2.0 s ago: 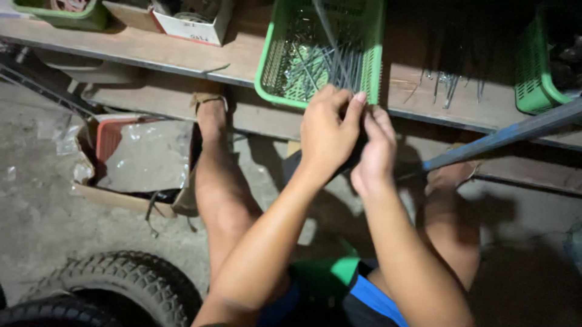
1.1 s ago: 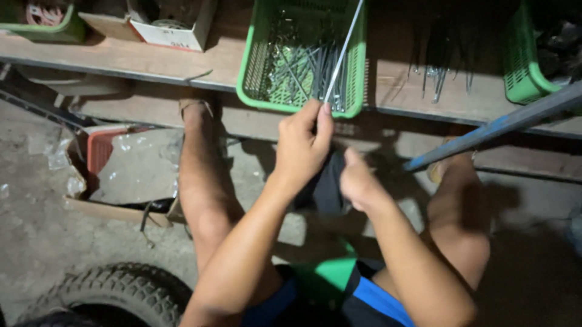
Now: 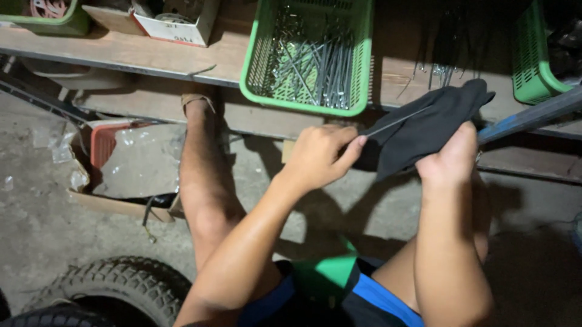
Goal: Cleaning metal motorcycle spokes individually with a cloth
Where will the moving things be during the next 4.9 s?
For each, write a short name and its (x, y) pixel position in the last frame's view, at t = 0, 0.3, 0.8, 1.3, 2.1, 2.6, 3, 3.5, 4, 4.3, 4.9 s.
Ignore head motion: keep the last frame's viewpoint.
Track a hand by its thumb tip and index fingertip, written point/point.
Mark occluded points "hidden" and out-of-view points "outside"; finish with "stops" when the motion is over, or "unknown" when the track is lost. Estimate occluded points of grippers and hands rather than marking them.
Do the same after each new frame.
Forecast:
black cloth: (426, 127) (417, 130) (383, 132) (384, 133) (378, 134) (386, 135) (388, 134) (412, 131) (390, 137) (374, 154) (344, 194)
metal spoke: (405, 118) (403, 117) (369, 123) (369, 122) (363, 128) (368, 134) (368, 131) (392, 115) (412, 96) (381, 93) (325, 123)
left hand: (361, 141)/(348, 150) (366, 141)/(361, 140) (362, 137)/(358, 123) (359, 132)/(356, 127) (357, 135)/(353, 125) (360, 145)/(357, 134) (362, 141)/(359, 136) (356, 135)/(353, 132) (365, 138)/(358, 137) (357, 119)/(357, 116) (326, 97)/(323, 84)
right hand: (455, 108)/(449, 102) (445, 109)/(439, 104) (426, 118)/(420, 112) (423, 119)/(419, 111) (421, 122)/(418, 112) (426, 124)/(425, 112) (429, 125)/(429, 110) (444, 123)/(435, 108) (428, 128)/(421, 114) (436, 127)/(430, 113) (415, 145)/(410, 134)

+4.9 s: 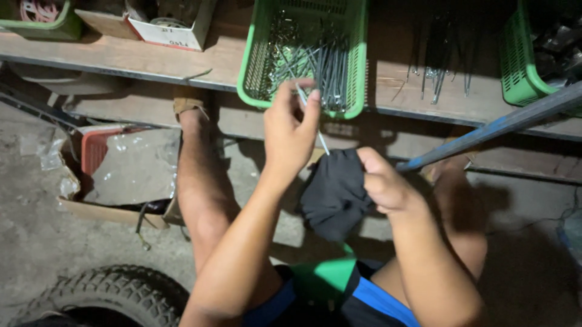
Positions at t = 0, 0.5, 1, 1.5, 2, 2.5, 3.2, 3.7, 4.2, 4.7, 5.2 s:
black cloth: (336, 193) (383, 172) (401, 130) (390, 158) (381, 158) (389, 146) (386, 158) (378, 144) (384, 137) (368, 142) (363, 135)
metal spoke: (315, 123) (392, 133) (383, 120) (378, 122) (359, 129) (380, 122) (362, 129) (375, 120) (374, 121) (369, 120) (375, 106)
left hand: (315, 97)/(312, 84) (346, 130)/(325, 150) (342, 125)/(332, 131) (333, 118)/(331, 117) (328, 118)/(321, 120) (348, 140)/(343, 139) (324, 120)/(329, 117) (342, 140)/(342, 136) (347, 139)/(348, 133) (340, 142)/(343, 134) (343, 144)/(347, 139)
right hand: (405, 143)/(399, 132) (425, 123)/(417, 116) (416, 117)/(406, 113) (399, 141)/(383, 141) (393, 136)/(398, 154) (415, 123)/(402, 130) (395, 134)/(400, 157) (402, 115)/(394, 110) (420, 113)/(417, 102) (414, 112)/(413, 103) (358, 121)/(360, 117)

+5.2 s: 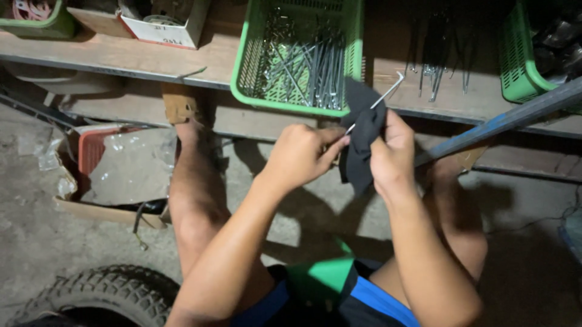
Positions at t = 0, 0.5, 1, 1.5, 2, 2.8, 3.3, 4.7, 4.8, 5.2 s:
black cloth: (361, 134) (356, 152) (356, 184) (356, 185) (347, 186) (366, 169) (364, 147) (332, 154) (344, 148) (352, 154)
metal spoke: (374, 105) (370, 149) (386, 183) (372, 192) (352, 174) (364, 109) (345, 156) (356, 90) (363, 92) (360, 71)
left hand: (341, 144)/(345, 139) (341, 133)/(338, 138) (342, 134)/(331, 147) (338, 136)/(331, 148) (318, 118)/(310, 136) (303, 106)/(299, 127) (311, 106)/(310, 134) (317, 137)/(312, 145) (329, 153)/(329, 151) (342, 121)/(344, 122)
right hand: (356, 121)/(359, 116) (369, 127)/(365, 119) (362, 146)/(358, 159) (365, 167)/(347, 160) (336, 156)/(337, 170) (408, 126)/(388, 119) (383, 125)/(378, 112) (343, 110)/(340, 108) (361, 106)/(358, 108) (353, 115)/(352, 109)

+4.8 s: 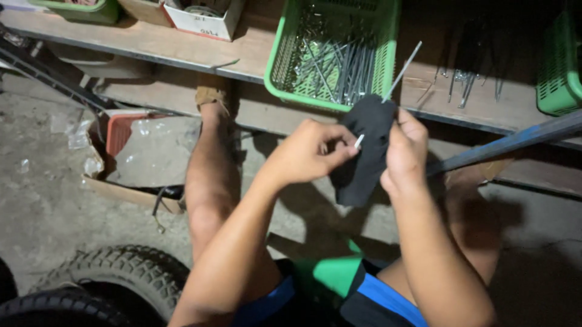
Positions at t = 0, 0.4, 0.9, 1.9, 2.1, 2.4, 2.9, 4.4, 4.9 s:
black cloth: (364, 151) (371, 157) (375, 171) (420, 177) (416, 178) (415, 161) (406, 191) (403, 166) (389, 198)
metal spoke: (388, 95) (386, 75) (376, 76) (443, 100) (444, 93) (443, 86) (435, 105) (452, 93) (412, 126)
left hand: (350, 154)/(349, 151) (364, 124)/(366, 124) (365, 109)/(370, 95) (430, 144)/(436, 130) (424, 157)/(424, 138) (414, 151)/(413, 132) (427, 143)/(425, 129) (414, 133)/(430, 127) (371, 123)/(367, 119)
right hand: (385, 110)/(381, 111) (375, 118)/(375, 112) (406, 127)/(391, 116) (430, 135)/(432, 136) (437, 124)/(442, 125) (439, 122)/(439, 123) (424, 133)/(417, 140) (438, 117)/(425, 136) (464, 124)/(464, 152)

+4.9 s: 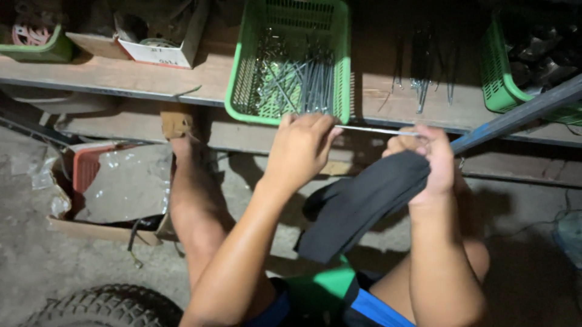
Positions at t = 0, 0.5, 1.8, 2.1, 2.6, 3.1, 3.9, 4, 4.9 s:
black cloth: (364, 202) (387, 152) (349, 138) (380, 138) (364, 136) (366, 147) (362, 155) (362, 155) (360, 161)
metal spoke: (377, 131) (359, 96) (353, 147) (375, 143) (361, 135) stops
left hand: (338, 131)/(335, 127) (326, 125)/(327, 135) (353, 160)/(337, 172) (353, 169)/(336, 175) (351, 149)/(344, 151) (351, 146)/(347, 142) (346, 139)/(339, 136) (341, 136)/(335, 143) (347, 142)/(345, 146)
right hand: (424, 125)/(427, 151) (430, 103)/(417, 110) (363, 112)/(363, 131) (416, 105)/(413, 110) (389, 109)/(385, 115) (389, 119)/(389, 118) (374, 116)/(376, 120) (372, 117)/(375, 121) (370, 122)/(371, 125)

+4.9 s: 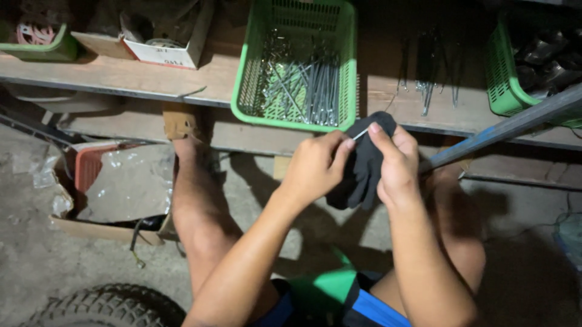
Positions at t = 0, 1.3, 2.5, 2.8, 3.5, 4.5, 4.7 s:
black cloth: (361, 163) (364, 157) (366, 162) (368, 160) (375, 156) (380, 164) (358, 167)
metal spoke: (358, 135) (357, 136) (363, 140) (359, 143) (375, 134) (405, 127) (379, 97)
left hand: (348, 145)/(346, 148) (350, 148)/(339, 149) (352, 148)/(349, 146) (360, 154)/(354, 142) (340, 155)/(347, 144) (349, 155)/(346, 154) (352, 152)/(345, 158)
right hand: (371, 124)/(372, 127) (372, 127)/(368, 125) (376, 123)/(380, 133) (379, 122)/(383, 130) (404, 114)/(401, 123) (423, 117)/(420, 121) (361, 133)/(364, 137)

